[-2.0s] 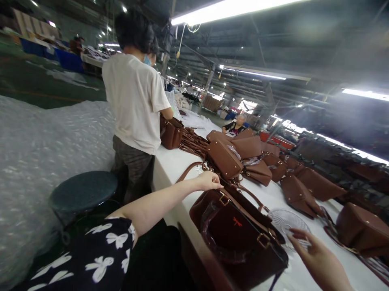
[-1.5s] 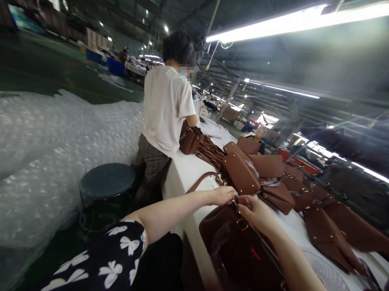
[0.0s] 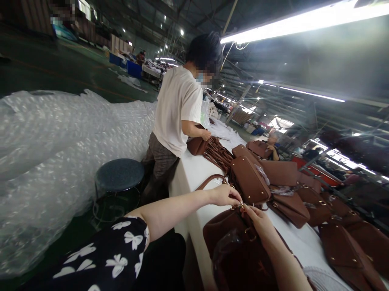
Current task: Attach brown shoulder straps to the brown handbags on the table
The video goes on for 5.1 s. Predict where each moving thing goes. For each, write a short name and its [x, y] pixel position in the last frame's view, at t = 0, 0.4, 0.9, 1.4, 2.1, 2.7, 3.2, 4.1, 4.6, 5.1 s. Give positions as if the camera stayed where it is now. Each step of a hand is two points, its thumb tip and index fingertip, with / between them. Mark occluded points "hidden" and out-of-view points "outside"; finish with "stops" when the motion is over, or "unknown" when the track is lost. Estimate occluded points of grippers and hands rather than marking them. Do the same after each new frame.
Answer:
brown handbag with gold dragonfly: [240, 257] [241, 257] [241, 257] [240, 259] [242, 261] [245, 265] outside outside [247, 266] [246, 264]
brown shoulder strap with gold clasps: hidden [286, 249] [283, 245] [282, 245] [283, 246] [255, 231] outside [293, 284] [276, 257] [275, 261]
left hand: [239, 205]/[242, 205] [239, 204]/[246, 205] [234, 210]/[232, 212] [237, 209]/[237, 210] [235, 211]/[236, 212] [232, 209]/[233, 209] outside [271, 254]/[269, 252] [237, 211]/[242, 217] [241, 211]/[240, 208]
right hand: [244, 205]/[240, 213] [242, 206]/[240, 212] [242, 206]/[241, 212] [242, 208]/[240, 210] [239, 208]/[238, 214] [266, 227]/[265, 221] outside outside [257, 210]/[257, 216] [249, 211]/[249, 217]

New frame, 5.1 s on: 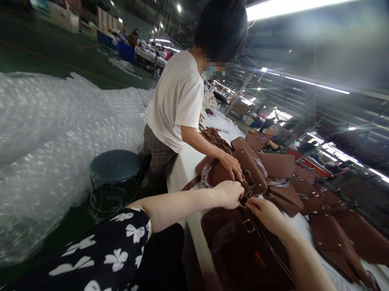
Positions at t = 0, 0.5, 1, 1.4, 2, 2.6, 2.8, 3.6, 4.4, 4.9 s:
brown handbag with gold dragonfly: [244, 255] [243, 254] [243, 252] [241, 246] [238, 247] [238, 249] [238, 249] [241, 251] stops
brown shoulder strap with gold clasps: [271, 251] [270, 248] [269, 243] [267, 235] hidden hidden hidden hidden hidden hidden
left hand: [241, 205]/[240, 201] [245, 217]/[238, 211] [247, 195]/[245, 195] [240, 204]/[242, 202] [239, 198]/[239, 199] [236, 200]/[233, 200] [232, 199]/[231, 201] [250, 198]/[242, 194] [247, 201]/[244, 203] [251, 208]/[247, 208]
right hand: [248, 204]/[248, 209] [249, 205]/[246, 211] [246, 199]/[241, 202] [249, 194]/[248, 202] [243, 200]/[239, 204] [238, 197]/[238, 204] [242, 202]/[241, 203] [250, 202]/[249, 196] [245, 209]/[240, 210] [245, 209]/[241, 212]

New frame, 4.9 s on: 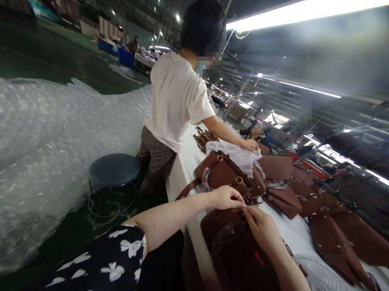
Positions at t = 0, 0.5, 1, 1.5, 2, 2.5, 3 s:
brown handbag with gold dragonfly: [239, 254] [240, 254] [239, 255] [245, 260] [266, 285] outside outside
brown shoulder strap with gold clasps: hidden hidden hidden hidden [292, 273] outside outside
left hand: [249, 208]/[245, 209] [246, 207]/[242, 206] [244, 208]/[241, 208] [246, 208]/[244, 209] [264, 214]/[262, 215] outside/[275, 279] [307, 286]/[297, 279]
right hand: [243, 210]/[240, 214] [243, 210]/[238, 212] [242, 211]/[238, 214] [244, 211]/[239, 212] [300, 290]/[296, 283] outside outside

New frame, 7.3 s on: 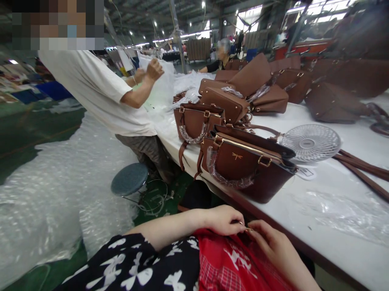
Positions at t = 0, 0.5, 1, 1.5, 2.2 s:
brown handbag with gold dragonfly: [248, 167] [248, 167] [248, 177] stops
brown shoulder strap with gold clasps: [184, 209] [198, 174] [202, 151] [204, 149] [198, 157]
left hand: [243, 231]/[242, 233] [264, 208]/[265, 213] [306, 158]/[291, 160] [298, 164]/[286, 165] [252, 147]/[260, 138]
right hand: [250, 230]/[247, 230] [278, 215]/[273, 210] [294, 169]/[286, 169] [296, 168]/[292, 169] [305, 170]/[302, 170]

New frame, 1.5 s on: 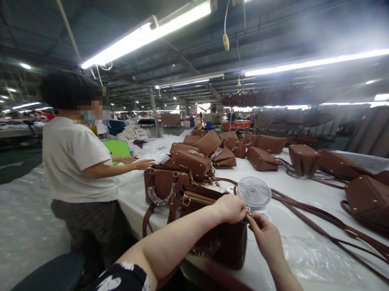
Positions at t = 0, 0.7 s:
brown shoulder strap with gold clasps: [172, 212] [166, 222]
left hand: [246, 212]/[241, 215] [209, 204]/[214, 195]

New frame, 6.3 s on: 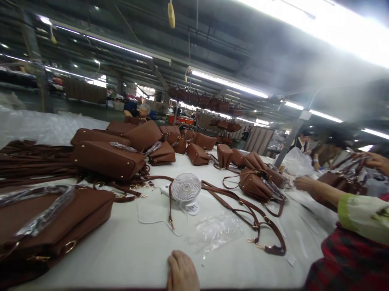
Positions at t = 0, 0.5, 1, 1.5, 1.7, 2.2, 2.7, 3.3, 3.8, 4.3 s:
brown handbag with gold dragonfly: hidden [98, 225] [144, 235] [107, 229] [102, 230] stops
right hand: [165, 272]/[168, 259] [172, 274]/[169, 261] [169, 278]/[170, 266] [173, 274]/[171, 262] [174, 274]/[171, 262] outside [204, 236]/[206, 225] stops

